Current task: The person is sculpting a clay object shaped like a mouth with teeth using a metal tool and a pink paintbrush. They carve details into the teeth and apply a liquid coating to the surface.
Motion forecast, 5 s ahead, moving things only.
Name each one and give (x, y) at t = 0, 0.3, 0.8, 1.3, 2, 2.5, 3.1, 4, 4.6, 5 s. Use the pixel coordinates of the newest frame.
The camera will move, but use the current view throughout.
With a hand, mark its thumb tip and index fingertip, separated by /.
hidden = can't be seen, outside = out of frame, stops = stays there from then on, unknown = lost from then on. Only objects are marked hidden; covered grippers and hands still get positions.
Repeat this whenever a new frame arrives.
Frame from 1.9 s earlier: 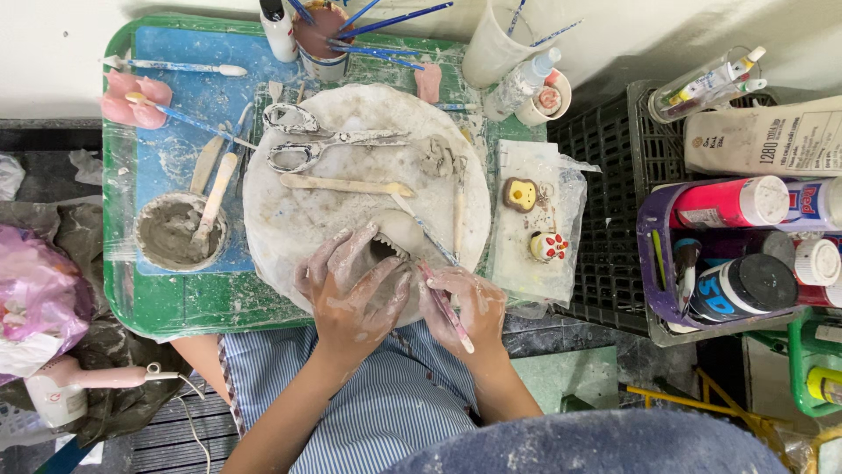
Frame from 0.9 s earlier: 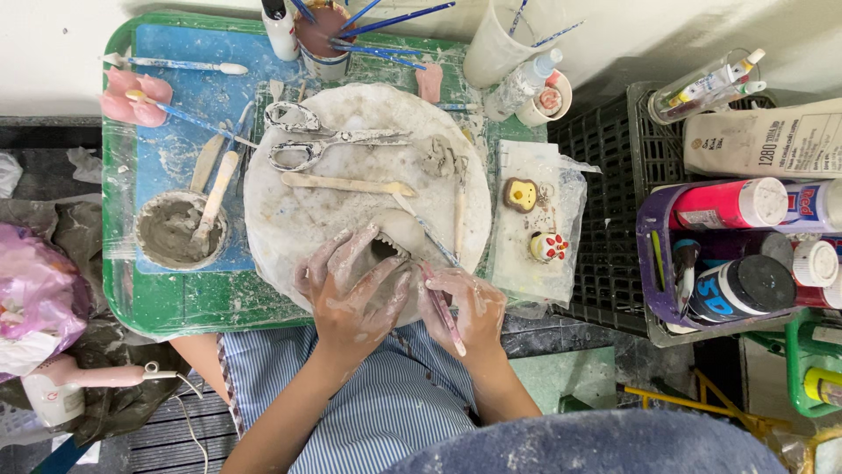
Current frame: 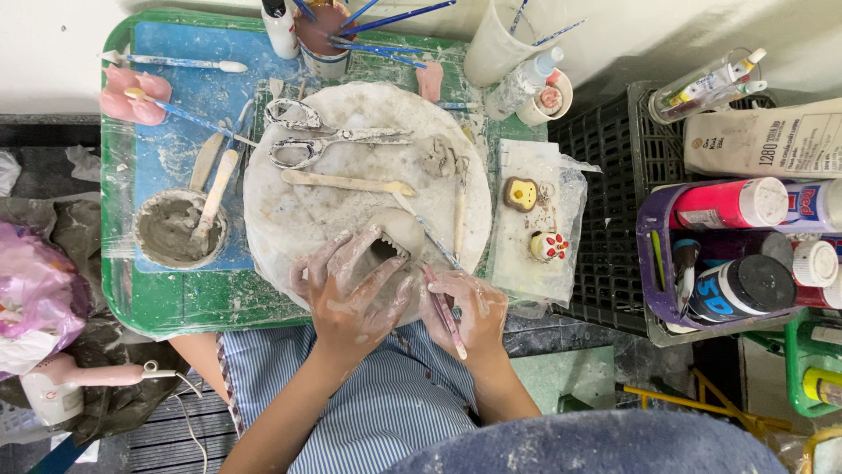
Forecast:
pink paintbrush: (445, 313) (443, 314) (441, 314) (471, 256) (451, 244) (434, 230) stops
blue-and-white handled sculpting tool: (434, 240) (434, 240) (434, 240) (434, 240) (434, 240) (434, 240) (435, 301) (456, 332) (463, 303) (466, 303)
clay mouth sculpture with teeth: (385, 255) (386, 254) (385, 255) (380, 256) stops
right hand: (423, 289)/(439, 281) (422, 289)/(437, 279) (422, 290)/(434, 282) (467, 248)/(474, 232) (443, 235)/(448, 219) (466, 243)/(469, 227) (471, 322)/(464, 285) (433, 295)/(445, 286) (438, 284)/(451, 273) (436, 280)/(449, 275)

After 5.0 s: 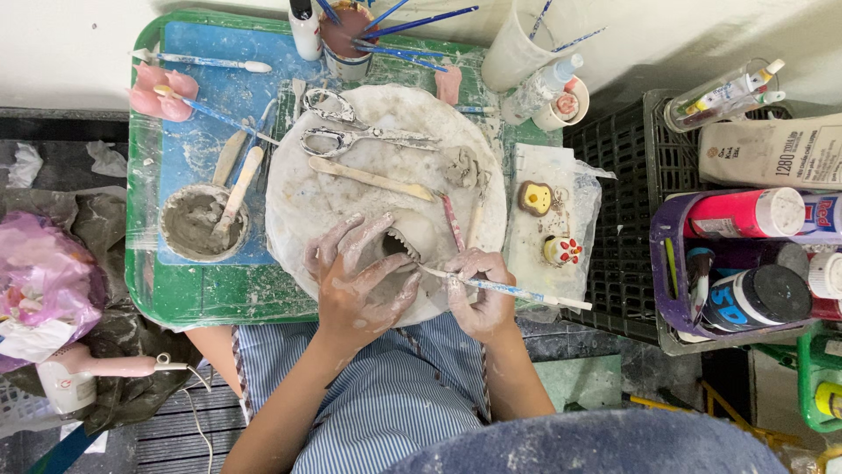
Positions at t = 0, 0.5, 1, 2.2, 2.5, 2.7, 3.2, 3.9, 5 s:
blue-and-white handled sculpting tool: (504, 288) (506, 289) (507, 298) (497, 307) (511, 322) (527, 302) (514, 288) (492, 318) (478, 316)
right hand: (453, 278)/(467, 273) (457, 279)/(469, 271) (456, 283)/(468, 277) (447, 284)/(460, 277) (462, 296)/(469, 294) (481, 286)/(497, 281) (471, 277)/(486, 271) (446, 291)/(456, 284) (443, 292)/(447, 281)

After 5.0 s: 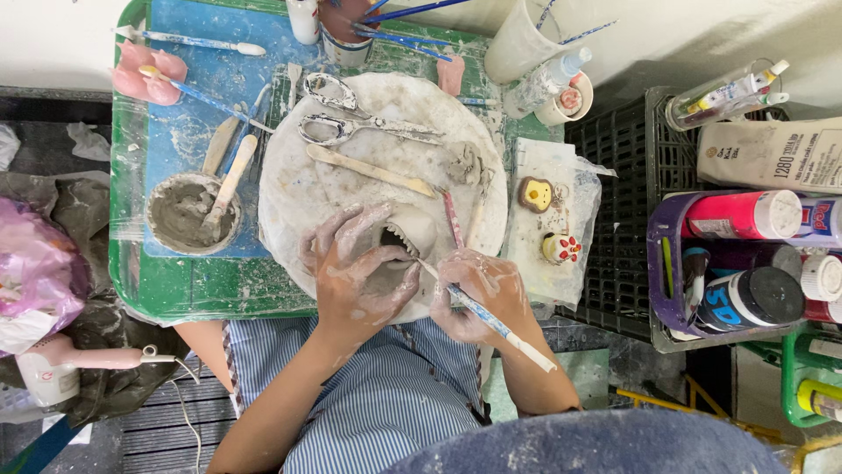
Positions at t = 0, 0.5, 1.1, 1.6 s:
blue-and-white handled sculpting tool: (483, 313) (526, 281) (498, 311) (497, 301)
right hand: (446, 288)/(451, 277) (482, 270)/(496, 263) (444, 285)/(457, 282) (445, 280)/(459, 275)

